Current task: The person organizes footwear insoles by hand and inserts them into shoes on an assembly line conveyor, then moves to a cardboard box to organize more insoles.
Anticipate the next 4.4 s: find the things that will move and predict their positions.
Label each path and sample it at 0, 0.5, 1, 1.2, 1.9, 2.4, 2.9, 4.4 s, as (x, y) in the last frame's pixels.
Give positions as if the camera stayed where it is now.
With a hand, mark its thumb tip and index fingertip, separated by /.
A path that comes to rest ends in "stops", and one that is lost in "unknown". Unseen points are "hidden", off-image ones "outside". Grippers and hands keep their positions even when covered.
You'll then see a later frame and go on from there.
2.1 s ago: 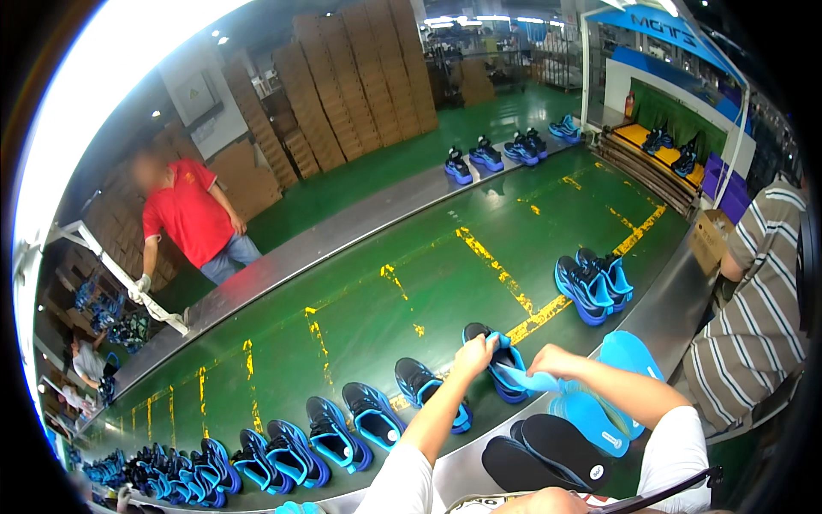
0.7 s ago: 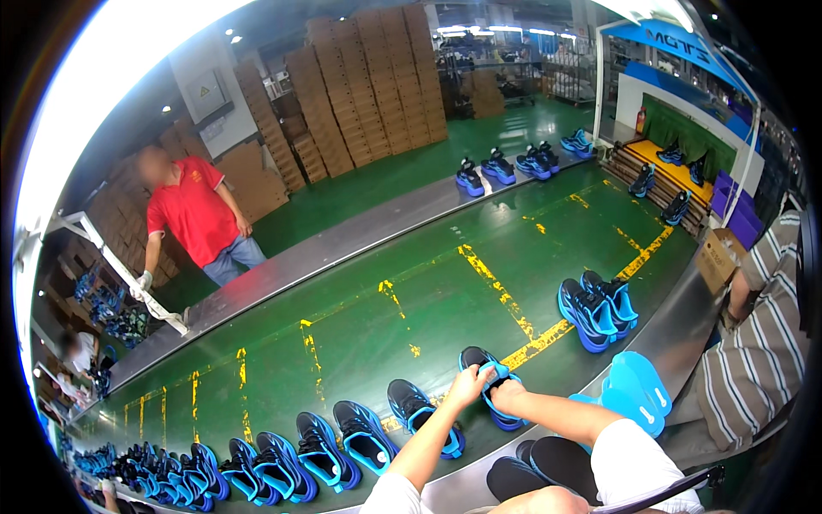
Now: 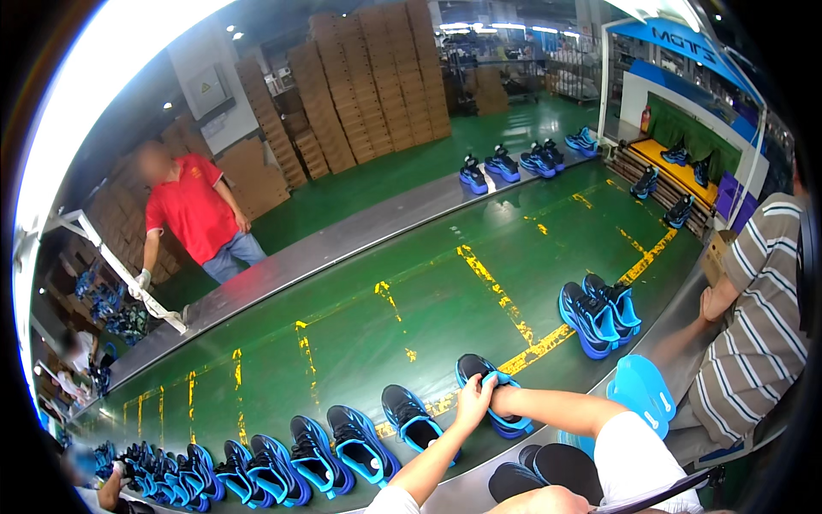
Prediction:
black and blue sneaker: (492, 392) (487, 387) (486, 386) (484, 390) (496, 392) (495, 390) (470, 387) (471, 381)
black and blue sneaker: (586, 320) (586, 320) (586, 320) (586, 320) (586, 320) (586, 320) (558, 330) (546, 356)
black and blue sneaker: (614, 307) (614, 307) (614, 307) (614, 307) (614, 307) (614, 307) (584, 313) (568, 311)
black insole with blue underside: hidden hidden hidden hidden (528, 402) (563, 384) (563, 384) hidden
black insole with blue underside: hidden hidden hidden hidden hidden (582, 462) (582, 462) (588, 342)
left hand: (498, 378)/(486, 375) (509, 390)/(496, 376) (505, 387)/(494, 373) (491, 390)/(479, 379) (497, 387)/(486, 374) (481, 386)/(481, 382) (457, 382)/(452, 377) (545, 320)/(535, 330)
right hand: (499, 407)/(487, 396) (482, 403)/(474, 391) (474, 396)/(467, 384) (488, 410)/(473, 397) (504, 429)/(512, 415) (617, 324)/(623, 307) (588, 341)/(590, 336) (618, 368)/(619, 355)

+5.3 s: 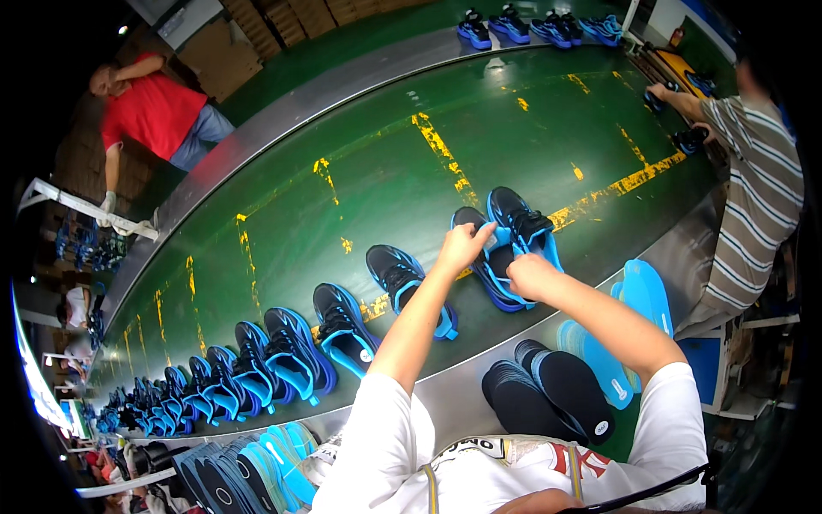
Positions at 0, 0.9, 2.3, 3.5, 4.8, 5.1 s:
black and blue sneaker: (524, 229) (524, 229) (545, 238) (532, 236) (536, 238) (542, 246)
black insole with blue underside: (498, 261) (500, 263) (509, 277) (509, 277) (509, 277) hidden
black insole with blue underside: hidden hidden (637, 270) (542, 231) (564, 247) (564, 247)
left hand: (494, 225)/(474, 245) (493, 234)/(481, 224) (531, 217)/(514, 223) (533, 209)/(516, 225) (530, 232)/(518, 223) (530, 257)/(527, 253)
right hand: (514, 288)/(515, 280) (508, 289)/(513, 284) (636, 307)/(633, 298) (544, 258)/(544, 257) (568, 285)/(567, 278) (576, 310)/(568, 307)

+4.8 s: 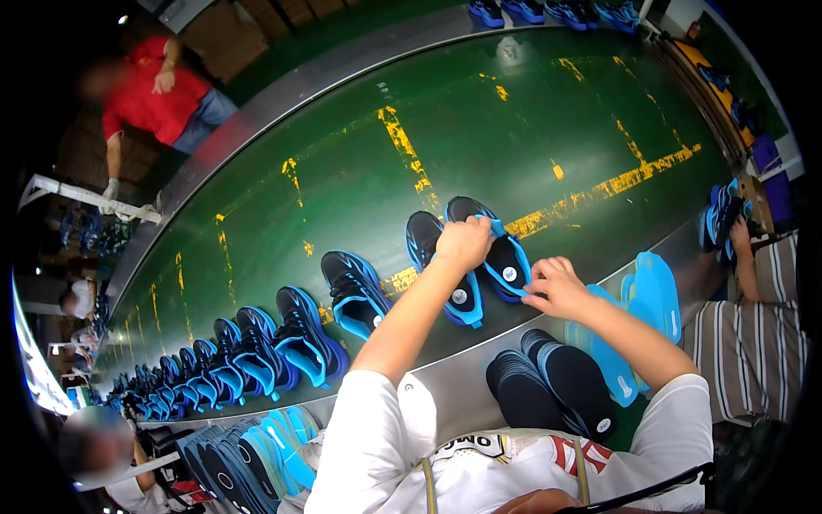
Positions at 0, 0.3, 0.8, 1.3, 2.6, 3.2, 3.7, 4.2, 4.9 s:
black and blue sneaker: (495, 249) (499, 259) (491, 243) (487, 244) (473, 312) stops
white printed cup: hidden hidden hidden (370, 449) (339, 444) outside outside (364, 436) (311, 381)
left hand: (492, 241)/(479, 231) (487, 269)/(483, 266) (482, 243)/(474, 244) (336, 340)/(342, 344) (365, 427)/(346, 417) (417, 501)/(384, 498) outside (437, 476)/(425, 478) (472, 458)/(465, 460)
right hand: (527, 303)/(528, 295) (536, 329)/(529, 324) (510, 299)/(505, 286) (510, 286)/(492, 259) (389, 424)/(371, 396) (418, 495)/(385, 489) (411, 489)/(426, 500) (370, 416)/(369, 427) (298, 365)/(300, 354)

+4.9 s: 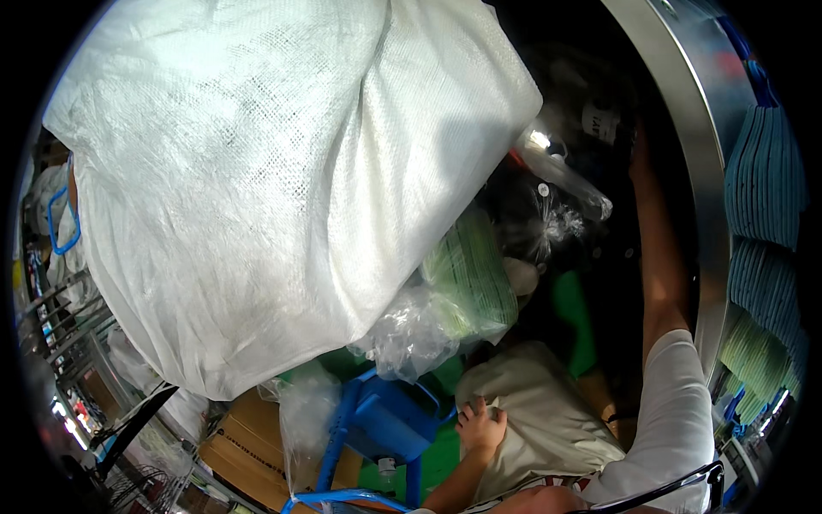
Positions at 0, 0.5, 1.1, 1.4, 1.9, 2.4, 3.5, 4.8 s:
white printed cup: (601, 123) (599, 111) (605, 109) (631, 240) outside (732, 407) hidden hidden
left hand: (501, 412)/(480, 398) (497, 414)/(478, 401) (496, 411)/(477, 398) (489, 413)/(468, 396) outside/(547, 472) (514, 512)/(501, 500) outside (314, 496)/(315, 492)
right hand: (638, 115)/(630, 111) (620, 98)/(650, 89) (623, 109)/(652, 100) (645, 264)/(628, 249) outside/(563, 464) (706, 385)/(719, 372) outside (293, 435)/(278, 426)

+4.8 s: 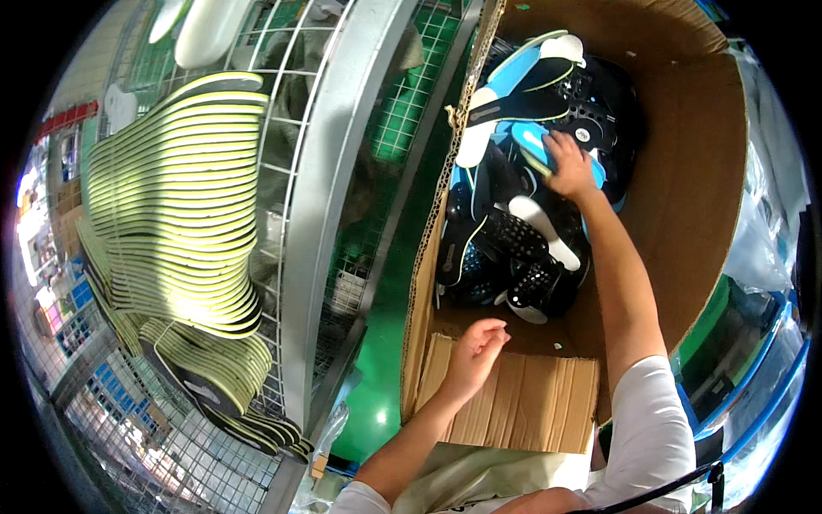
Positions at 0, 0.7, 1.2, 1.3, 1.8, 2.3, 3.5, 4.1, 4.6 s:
bunch of black and blue insoles: (539, 148) (538, 317) (553, 330) (552, 331) (575, 290) (583, 302) (716, 442) (724, 487) hidden
left hand: (501, 332)/(503, 322) (508, 310)/(549, 302) (548, 329)/(573, 329) (537, 332)/(568, 331) (539, 323)/(555, 318) (557, 342)/(560, 307) (571, 510)/(571, 438) outside unknown
right hand: (549, 178)/(547, 138) (554, 363)/(520, 347) (571, 355)/(565, 332) (572, 361)/(563, 340) (608, 334)/(600, 325) (597, 354)/(603, 331) (752, 451)/(761, 408) (731, 474)/(747, 434) (748, 453)/(756, 423)

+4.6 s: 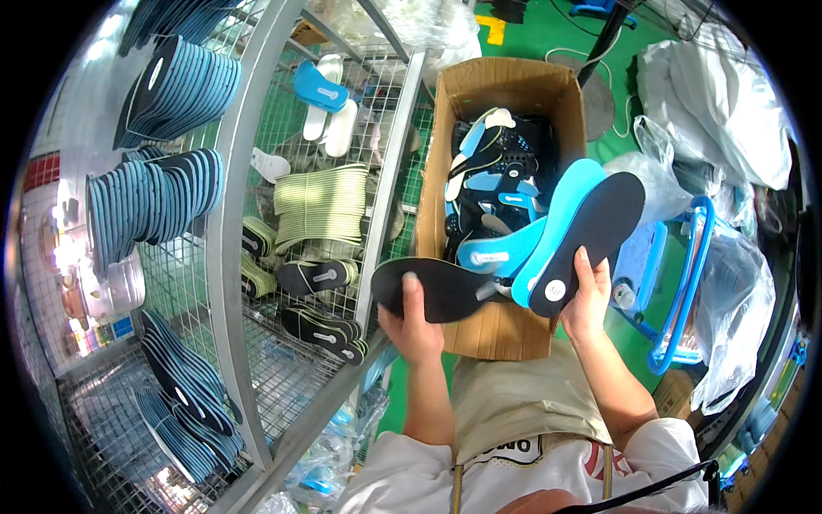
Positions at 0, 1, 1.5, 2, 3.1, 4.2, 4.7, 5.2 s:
bunch of black and blue insoles: (546, 251) (484, 277) (476, 274) (472, 267) (474, 242) (471, 248) (467, 252) (479, 251)
black insole with blue underside: (509, 181) (509, 181) (509, 181) (509, 181) (509, 181) (483, 261) (477, 267) hidden
left hand: (416, 281)/(413, 266) (460, 303)/(479, 297) (461, 288)/(468, 283) (462, 276)/(451, 250) (471, 238)/(481, 238) (475, 247)/(477, 246) (474, 245)/(477, 248) (477, 246)/(484, 250)
right hand: (582, 253)/(581, 239) (505, 294)/(499, 279) (500, 296)/(507, 269) (493, 289)/(492, 281) (513, 197)/(508, 192) (506, 247)/(509, 249) (523, 203)/(521, 195) (504, 275)/(502, 266)

